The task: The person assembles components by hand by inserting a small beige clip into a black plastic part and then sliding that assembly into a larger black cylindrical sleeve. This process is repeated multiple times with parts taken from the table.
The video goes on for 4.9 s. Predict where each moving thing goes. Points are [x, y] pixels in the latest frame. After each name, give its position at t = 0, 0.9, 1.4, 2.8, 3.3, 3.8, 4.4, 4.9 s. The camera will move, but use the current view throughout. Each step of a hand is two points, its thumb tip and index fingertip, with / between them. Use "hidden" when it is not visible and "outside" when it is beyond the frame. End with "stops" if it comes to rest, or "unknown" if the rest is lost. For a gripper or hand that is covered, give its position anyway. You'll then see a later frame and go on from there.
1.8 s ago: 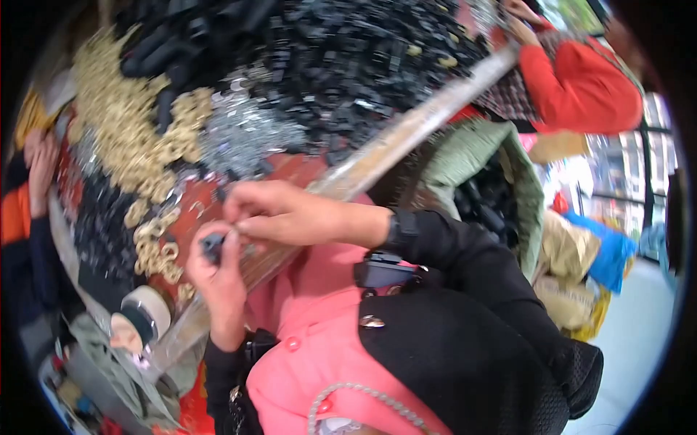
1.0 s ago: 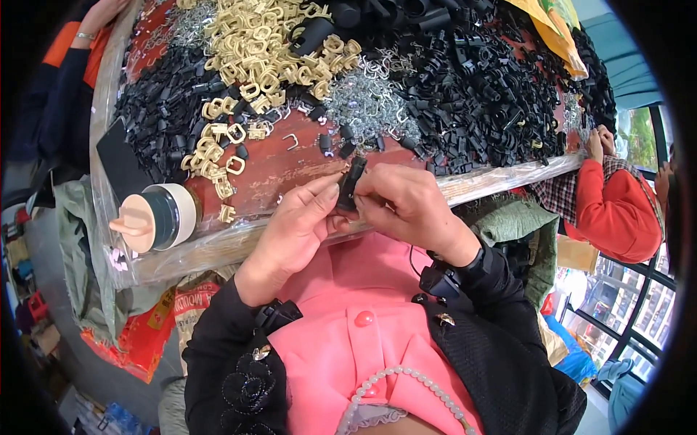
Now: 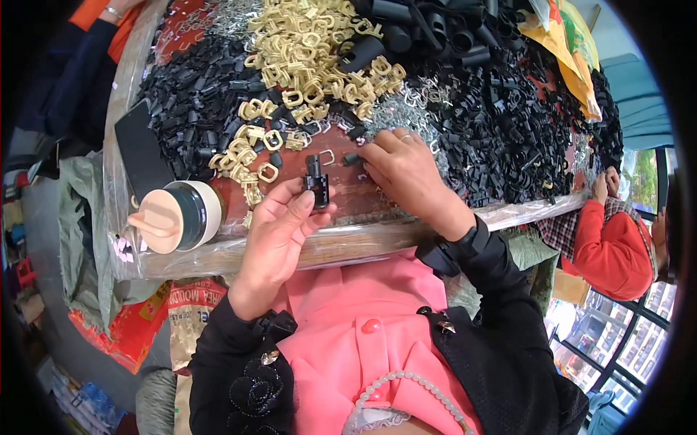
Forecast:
black plastic part with stem: [316, 186] [322, 178] [346, 185] [356, 184] [375, 173] [379, 169] [373, 179] [384, 183]
small beige clip: hidden hidden hidden hidden [403, 160] [397, 166] [384, 180] [410, 171]
U-shaped metal clip: hidden [338, 175] [352, 196] [359, 189] [377, 181] [383, 178] hidden hidden
left hand: [308, 193]/[314, 180] [305, 190]/[315, 171] [335, 196]/[351, 176] [352, 200]/[357, 183] [368, 187]/[373, 169] [373, 182]/[384, 166] [371, 190]/[378, 174] [380, 197]/[382, 180]
right hand: [373, 163]/[370, 153] [343, 183]/[349, 184] [387, 190]/[389, 192] [402, 92]/[403, 74] [410, 149]/[404, 157] [402, 164]/[399, 166] [392, 179]/[397, 188] [421, 167]/[415, 166]

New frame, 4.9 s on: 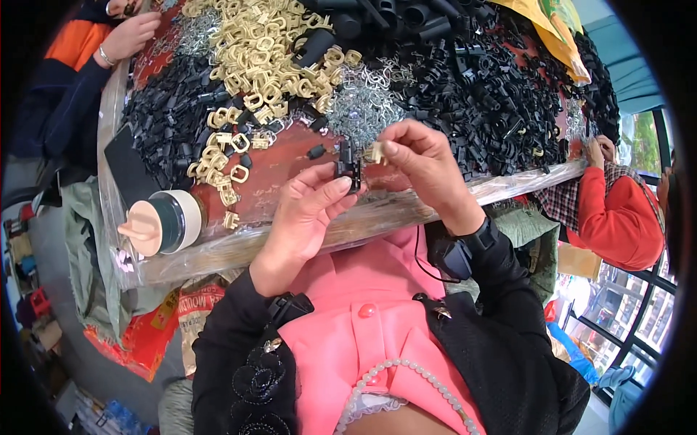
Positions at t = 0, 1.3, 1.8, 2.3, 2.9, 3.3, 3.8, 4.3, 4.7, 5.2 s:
black plastic part with stem: [348, 169] [360, 178] [352, 171] [358, 161] [374, 171] [382, 189] [355, 172] [359, 156] [364, 158] [363, 189]
small beige clip: [374, 153] [358, 184] [351, 181] [361, 172] [375, 179] [376, 193] [349, 178] [350, 163] [353, 162] [349, 189]
small black plastic cap: hidden hidden [454, 128] [411, 165] [385, 180] [387, 196] [360, 180] [362, 166] hidden hidden
black cylindrical sleeve: [433, 28] [433, 28] [433, 28] [433, 28] [433, 28] [433, 28] [426, 15] [454, 96] [414, 153] [420, 188]
left hand: [345, 183]/[348, 167] [348, 181]/[363, 179] [341, 183]/[354, 177] [356, 172]/[358, 161] [373, 186]/[374, 169] [374, 200]/[388, 193] [347, 177]/[354, 167] [347, 170]/[354, 155] [349, 167]/[356, 153] [352, 193]/[358, 175]
right hand: [384, 148]/[379, 148] [448, 130]/[450, 121] [450, 126]/[453, 131] [419, 161]/[416, 164] [386, 183]/[386, 172] [384, 210]/[388, 190] [438, 37]/[438, 17] [441, 107]/[450, 77] [398, 165]/[400, 132] [411, 204]/[408, 172]

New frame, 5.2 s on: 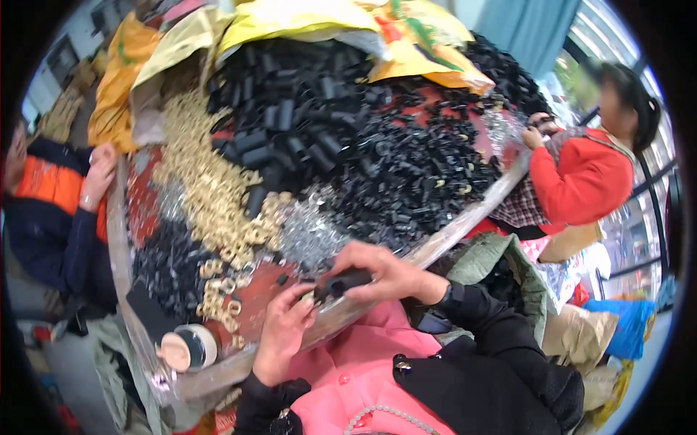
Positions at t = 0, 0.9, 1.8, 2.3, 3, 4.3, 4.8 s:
black plastic part with stem: [319, 295] [312, 309] [308, 292] [324, 299] hidden hidden hidden
black cylindrical sleeve: [348, 282] [334, 307] [328, 303] [343, 310] [510, 304] hidden hidden
left hand: [310, 301]/[314, 286] [307, 312]/[308, 301] [321, 300]/[299, 264] [328, 310]/[310, 275] [350, 244]/[343, 229] [279, 316]/[282, 301] [288, 312]/[300, 295]
right hand: [352, 293]/[339, 273] [339, 321]/[318, 302] [347, 279]/[303, 263] [366, 290]/[315, 281] [531, 283]/[512, 284] [344, 268]/[342, 260] [343, 262]/[343, 259]

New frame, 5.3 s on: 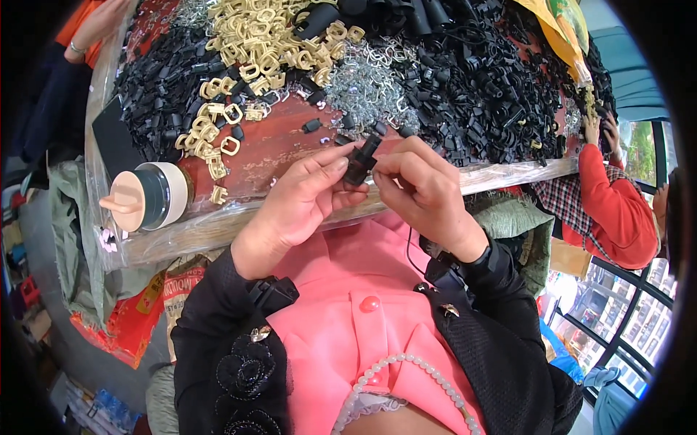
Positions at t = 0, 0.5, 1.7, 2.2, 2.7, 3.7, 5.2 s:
black plastic part with stem: [362, 162] [367, 181] [281, 156] [308, 144] [327, 121] [336, 141] [319, 134]
U-shaped metal clip: hidden hidden hidden [388, 55] [345, 126] [336, 152] [323, 143]
left hand: [341, 159]/[362, 145] [356, 185]/[368, 172] [263, 168]/[280, 151] [292, 157]/[307, 141] [311, 136]/[325, 114] [315, 151]/[334, 137] [309, 149]/[321, 128]
right hand: [380, 171]/[385, 165] [379, 189]/[379, 182] [378, 54]/[385, 47] [392, 61]/[389, 63] [357, 118]/[353, 123] [350, 151]/[354, 142] [341, 131]/[343, 125]

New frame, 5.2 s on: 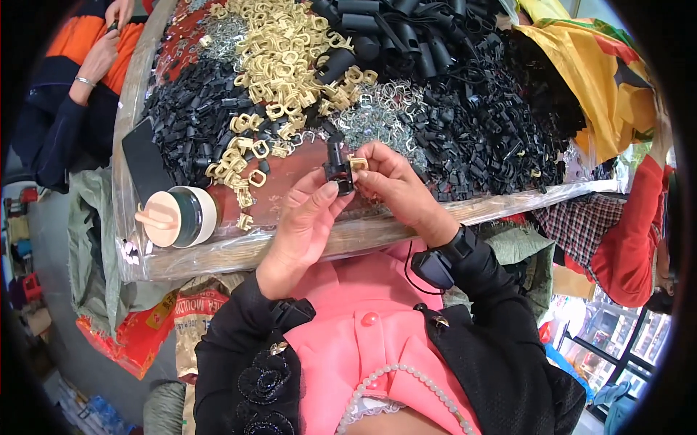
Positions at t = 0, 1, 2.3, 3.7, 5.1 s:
black plastic part with stem: [339, 172] [346, 179] [354, 195] [355, 197] [351, 190]
small beige clip: [357, 165] [355, 181] [354, 196] [357, 201] [349, 195]
left hand: [330, 185]/[341, 167] [334, 192]/[344, 179] [340, 201]/[353, 196] [342, 204]/[353, 199] [342, 201]/[348, 185]
right hand: [357, 169]/[359, 165] [366, 171]/[364, 174] [359, 185]/[363, 187] [362, 190]/[365, 192] [361, 195]/[360, 183]

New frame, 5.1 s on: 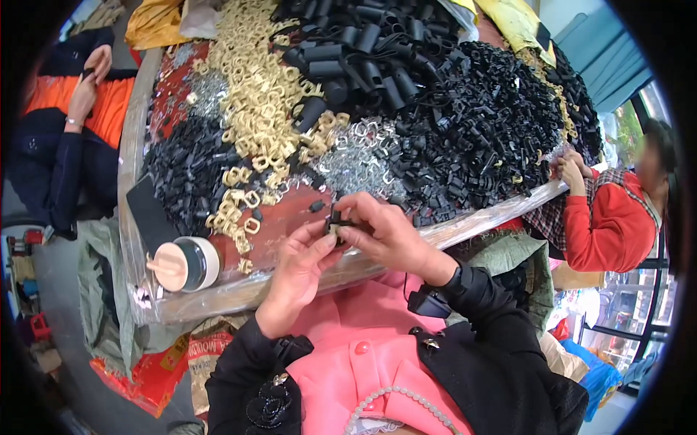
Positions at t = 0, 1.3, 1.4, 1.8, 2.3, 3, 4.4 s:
black plastic part with stem: [334, 227] [340, 232] [343, 234] [341, 238] [348, 218] [349, 222] [353, 237]
small beige clip: [333, 232] [335, 235] [337, 236] [338, 237] [343, 216] [343, 221] hidden
left hand: [328, 238]/[332, 222] [328, 234]/[339, 228] [329, 234]/[339, 229] [334, 241]/[343, 230] [332, 223]/[345, 210] [338, 230]/[349, 218] [342, 235]/[356, 235]
right hand: [342, 230]/[341, 220] [346, 236]/[343, 221] [348, 237]/[345, 222] [353, 245]/[352, 230] [356, 222]/[355, 202] [354, 229]/[354, 199] [351, 251]/[349, 228]

